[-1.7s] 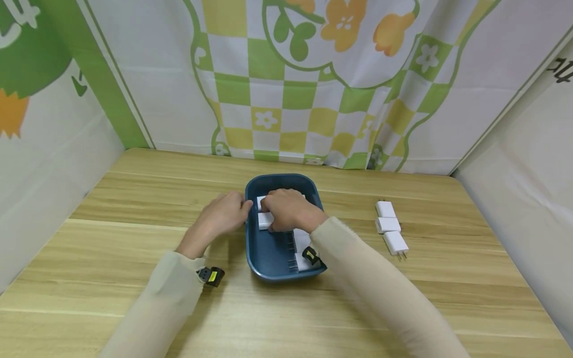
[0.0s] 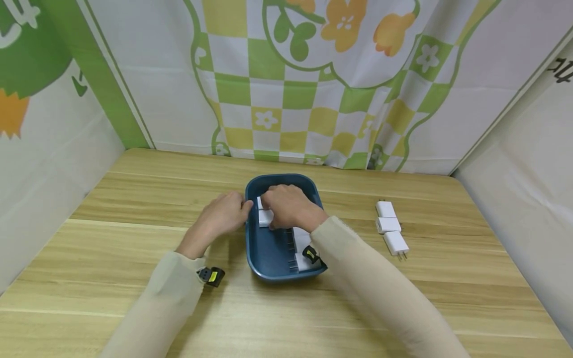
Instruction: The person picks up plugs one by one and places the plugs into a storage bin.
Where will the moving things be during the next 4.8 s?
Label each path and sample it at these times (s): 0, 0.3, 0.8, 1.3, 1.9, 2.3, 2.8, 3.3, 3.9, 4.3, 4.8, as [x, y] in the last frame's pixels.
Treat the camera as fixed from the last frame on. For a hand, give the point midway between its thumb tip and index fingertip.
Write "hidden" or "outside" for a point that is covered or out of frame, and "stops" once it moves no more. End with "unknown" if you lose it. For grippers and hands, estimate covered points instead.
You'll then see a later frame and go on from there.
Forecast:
right hand: [261, 217] [264, 212] [267, 205] [277, 207] [294, 211] [305, 215] [322, 216] [343, 218] [362, 224] [372, 229] [379, 236]

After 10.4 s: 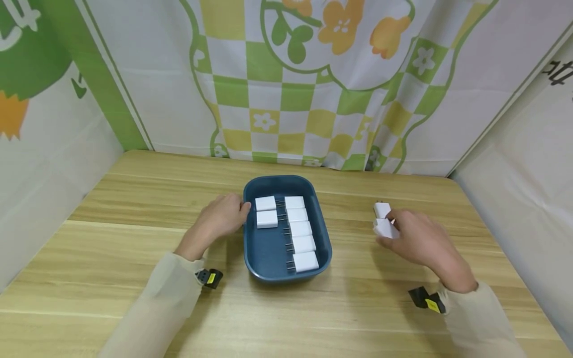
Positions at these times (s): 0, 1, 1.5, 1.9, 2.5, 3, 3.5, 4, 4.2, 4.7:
white charger plug: [385, 230] [345, 217] [323, 216] [304, 216] [285, 219] [272, 223] [264, 226] [262, 226] [263, 228] [263, 233]
right hand: [371, 231] [333, 217] [312, 215] [294, 217] [275, 220] [265, 223] [257, 225] [256, 225] [256, 228] [258, 233]

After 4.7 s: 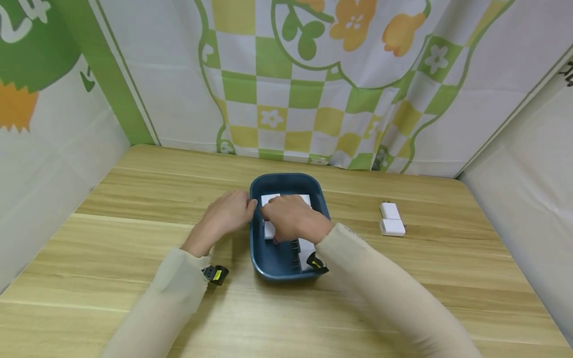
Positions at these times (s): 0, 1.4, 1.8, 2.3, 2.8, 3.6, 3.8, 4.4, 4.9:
right hand: [264, 231] [265, 230] [264, 230] [265, 229] [271, 220] [285, 218] [292, 218] [315, 220] [331, 218]

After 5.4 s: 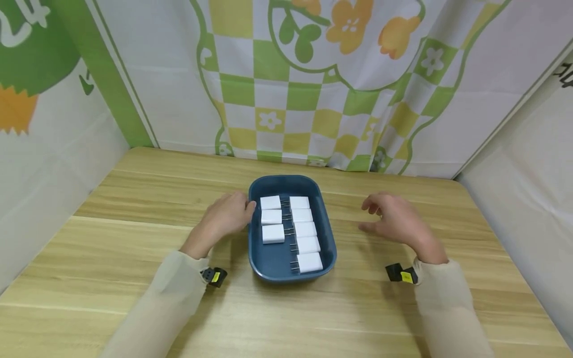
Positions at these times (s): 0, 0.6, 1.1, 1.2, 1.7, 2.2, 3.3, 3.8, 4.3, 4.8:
white charger plug: [390, 227] [390, 227] [388, 228] [388, 228] [389, 228] [388, 230] [386, 221] [380, 216] [364, 212] [339, 209]
right hand: [352, 218] [374, 224] [378, 228] [378, 229] [379, 230] [377, 232] [375, 224] [368, 218] [352, 214] [328, 212]

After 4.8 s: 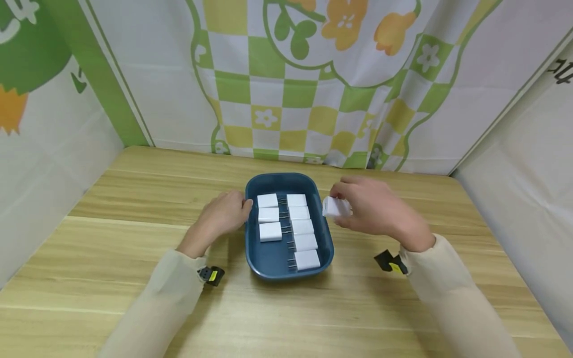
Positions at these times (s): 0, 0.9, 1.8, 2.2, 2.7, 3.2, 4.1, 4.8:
white charger plug: [335, 207] [296, 219] [275, 239] [270, 245] stops
right hand: [325, 210] [287, 221] [268, 237] [265, 243] stops

